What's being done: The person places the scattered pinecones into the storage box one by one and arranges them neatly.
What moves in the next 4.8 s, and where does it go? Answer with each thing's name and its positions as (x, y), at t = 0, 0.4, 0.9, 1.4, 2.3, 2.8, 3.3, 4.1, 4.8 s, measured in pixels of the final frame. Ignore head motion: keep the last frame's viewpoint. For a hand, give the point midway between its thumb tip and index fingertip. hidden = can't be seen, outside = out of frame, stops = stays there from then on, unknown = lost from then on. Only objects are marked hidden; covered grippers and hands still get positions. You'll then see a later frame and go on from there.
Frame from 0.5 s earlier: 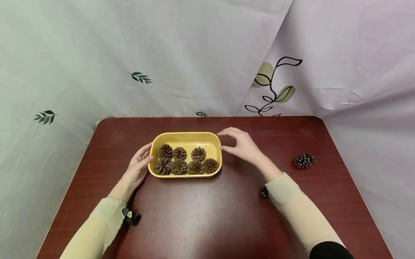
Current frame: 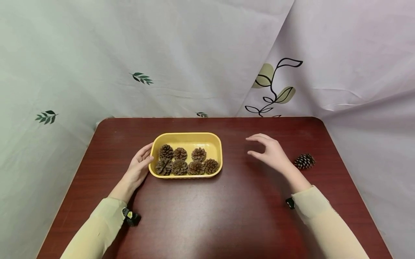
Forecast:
dark pinecone with pale tips: (304, 162) (304, 162) (304, 162) (303, 159) (304, 156) (304, 156) (301, 153) (278, 146) (254, 144)
right hand: (245, 146) (269, 152) (293, 159) (304, 161) (301, 157) (300, 156) (296, 153) (272, 146) (247, 144)

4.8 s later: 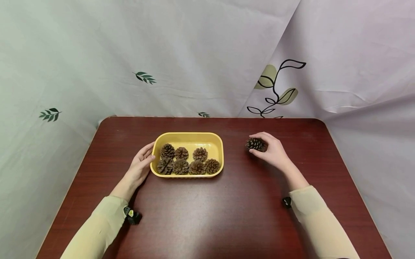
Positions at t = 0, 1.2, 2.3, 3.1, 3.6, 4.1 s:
dark pinecone with pale tips: (256, 145) (219, 142) (212, 146) (211, 149) stops
right hand: (249, 144) (211, 143) (204, 147) (204, 149) (206, 150) (205, 152)

